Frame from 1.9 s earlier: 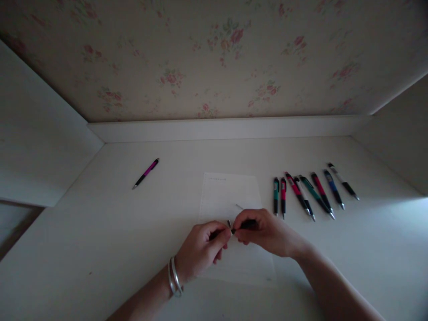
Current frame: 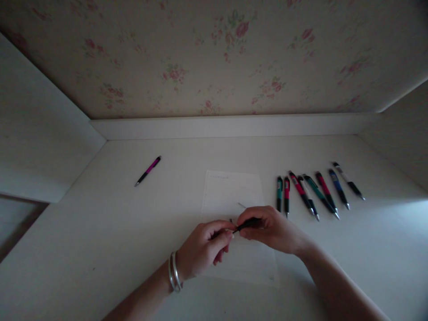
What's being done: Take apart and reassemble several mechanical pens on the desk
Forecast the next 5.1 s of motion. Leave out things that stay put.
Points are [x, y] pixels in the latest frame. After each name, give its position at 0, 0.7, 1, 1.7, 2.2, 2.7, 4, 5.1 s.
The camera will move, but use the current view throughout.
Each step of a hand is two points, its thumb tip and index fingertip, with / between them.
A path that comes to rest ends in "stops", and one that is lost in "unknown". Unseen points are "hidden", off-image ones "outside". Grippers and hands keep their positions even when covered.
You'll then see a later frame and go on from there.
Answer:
white pen barrel with refill: [218, 235] [218, 234] [215, 231] [213, 225] [216, 230] stops
black pen grip section: [250, 223] [271, 210] [259, 199] [244, 198] stops
left hand: [233, 233]/[237, 236] [235, 233]/[231, 243] [229, 224]/[230, 229] [223, 218]/[225, 223] [228, 222]/[224, 234] stops
right hand: [239, 233]/[236, 229] [259, 218]/[259, 216] [249, 197]/[246, 196] [241, 212]/[236, 213] [249, 200]/[247, 200] stops

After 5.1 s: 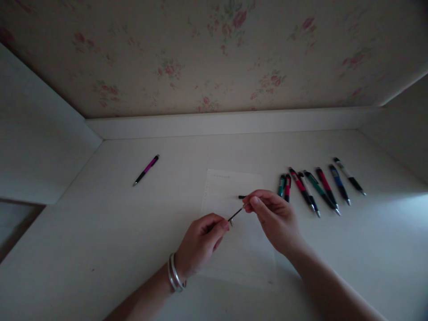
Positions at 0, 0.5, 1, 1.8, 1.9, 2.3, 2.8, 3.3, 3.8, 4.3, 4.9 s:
white pen barrel with refill: [217, 230] [216, 230] [216, 230] [216, 230] [216, 230] [217, 229] [211, 227] [209, 229] [210, 233] [222, 238] [222, 247]
black pen grip section: [242, 197] [242, 197] [242, 197] [242, 197] [242, 197] [242, 197] [242, 197] [242, 197] [248, 195] [248, 211] [252, 206]
small pen spring: [245, 205] [245, 206] [245, 206] [244, 207] [243, 208] [233, 214] [221, 198] [211, 194] [214, 201] [230, 212] [235, 216]
left hand: [228, 221]/[227, 233] [229, 221]/[227, 234] [229, 221]/[227, 234] [229, 221]/[227, 234] [229, 221]/[227, 234] [228, 220]/[227, 232] [215, 211]/[218, 222] [211, 211]/[215, 223] [213, 214]/[215, 226] [227, 221]/[228, 238] [230, 224]/[229, 243]
right hand: [251, 200]/[250, 198] [252, 199]/[251, 198] [251, 200]/[250, 199] [249, 202]/[248, 201] [247, 203]/[247, 203] [238, 213]/[241, 194] [253, 194]/[249, 194] [258, 189]/[255, 186] [247, 197]/[242, 191] [248, 203]/[242, 196] [247, 205]/[244, 198]

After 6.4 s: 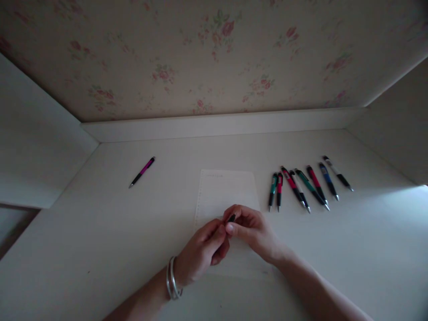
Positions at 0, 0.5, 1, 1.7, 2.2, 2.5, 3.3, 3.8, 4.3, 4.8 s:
black pen grip section: [231, 220] [226, 223] [225, 223] [225, 224] [225, 225] [225, 221] [225, 223] [227, 227] [225, 233] [221, 222]
left hand: [227, 224]/[229, 237] [219, 219]/[229, 240] [220, 219]/[226, 241] [223, 221]/[228, 242] [223, 221]/[228, 239] [227, 226]/[231, 234] [229, 229]/[231, 241] [226, 224]/[231, 237] [226, 223]/[236, 238] [217, 219]/[228, 236]
right hand: [226, 227]/[231, 228] [226, 223]/[228, 222] [229, 220]/[221, 221] [228, 222]/[223, 223] [229, 220]/[221, 226] [227, 222]/[226, 221] [230, 220]/[219, 215] [229, 220]/[219, 220] [229, 223]/[220, 232] [246, 198]/[238, 199]

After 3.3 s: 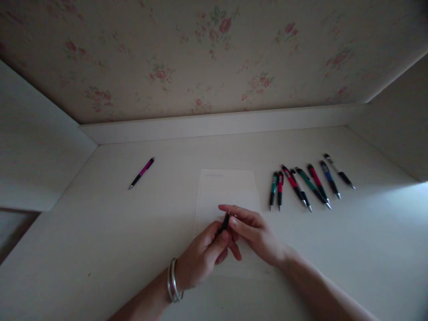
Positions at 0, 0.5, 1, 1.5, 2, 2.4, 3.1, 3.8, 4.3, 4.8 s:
black pen grip section: [225, 224] [227, 228] [226, 233] [221, 223] [219, 226] [220, 223] [221, 221] [225, 228] stops
silver pen tip cone: hidden hidden hidden [227, 218] [226, 217] [237, 205] [236, 206] [236, 214] [235, 216] [231, 220]
left hand: [230, 230]/[232, 241] [226, 225]/[231, 238] [226, 223]/[237, 238] [218, 219]/[229, 236] [215, 219]/[225, 237] [218, 222]/[224, 239] [220, 222]/[229, 230] [221, 222]/[227, 245] [223, 222]/[228, 243] [224, 221]/[228, 241]
right hand: [230, 221]/[219, 215] [229, 221]/[219, 221] [229, 224]/[220, 232] [246, 198]/[238, 199] [229, 219]/[222, 219] [240, 204]/[235, 198] [241, 210]/[236, 209] [238, 214]/[239, 212] [236, 218]/[236, 214] [231, 222]/[229, 214]

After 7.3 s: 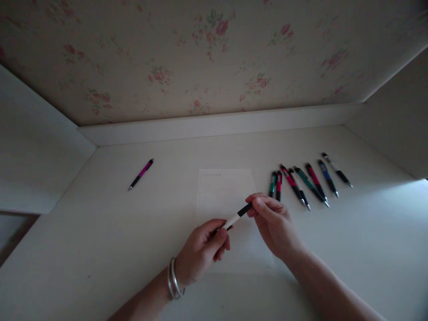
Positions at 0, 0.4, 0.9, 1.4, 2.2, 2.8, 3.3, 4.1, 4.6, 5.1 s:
white pen barrel with refill: [232, 221] [231, 222] [233, 225] [234, 225] [243, 242] [242, 247] [234, 232] [231, 227] [257, 184] [280, 185]
black pen grip section: [245, 210] [243, 206] [245, 210] [246, 211] [248, 218] [247, 224] [244, 219] [243, 215] [265, 194] [279, 198]
left hand: [229, 229]/[231, 241] [227, 228]/[231, 238] [228, 231]/[234, 244] [230, 232]/[235, 244] [256, 289]/[253, 278] [251, 304]/[250, 276] [234, 239]/[234, 257] [229, 229]/[231, 247] [216, 213]/[223, 213] [223, 220]/[228, 222]
right hand: [254, 199]/[253, 205] [256, 198]/[243, 196] [256, 199]/[244, 198] [254, 200]/[245, 205] [249, 203]/[243, 214] [247, 207]/[243, 222] [250, 207]/[249, 217] [249, 202]/[243, 211] [264, 205]/[262, 200] [274, 208]/[271, 205]

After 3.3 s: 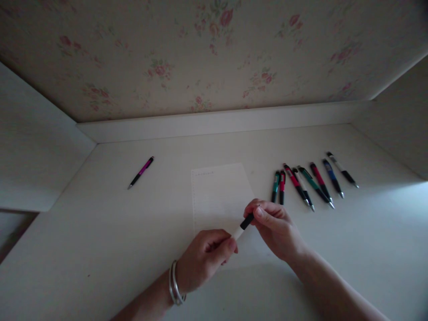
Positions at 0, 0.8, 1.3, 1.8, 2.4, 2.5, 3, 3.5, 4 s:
white pen barrel with refill: [237, 235] [234, 229] [261, 184] [284, 186] [257, 184] [260, 182] [286, 179] stops
black pen grip section: [247, 221] [246, 216] [269, 195] [282, 199] [267, 198] [268, 195] [294, 197] [291, 194] [292, 193]
silver pen tip cone: [255, 212] hidden hidden hidden hidden hidden [297, 205] [295, 209] hidden
green pen with black grip: [276, 186] [276, 186] [276, 186] [276, 186] [271, 188] [273, 187] [293, 177] [298, 181] [298, 181]
red pen with black grip: [282, 187] [282, 187] [282, 187] [280, 187] [278, 187] [279, 187] [297, 178] [301, 182] [301, 182]
red pen with black grip: [295, 182] [295, 182] [295, 182] [295, 182] [295, 182] [295, 182] [302, 179] [305, 182] [305, 182]
white pen with black grip: [304, 190] [304, 190] [304, 190] [304, 190] [304, 190] [304, 190] [308, 184] [314, 188] [314, 188]
left hand: [236, 241]/[236, 259] [231, 230]/[232, 248] [218, 214]/[225, 213] [225, 220]/[229, 223] [227, 223]/[229, 223] [227, 223]/[229, 224] [228, 224]/[231, 226] [198, 204]/[201, 207] [135, 178]/[135, 183]
right hand: [253, 208]/[252, 218] [252, 203]/[245, 212] [267, 206]/[265, 201] [277, 208]/[273, 206] [272, 206]/[264, 191] [271, 203]/[265, 192] [291, 198]/[288, 188] [283, 199]/[284, 190] [276, 204]/[270, 202]

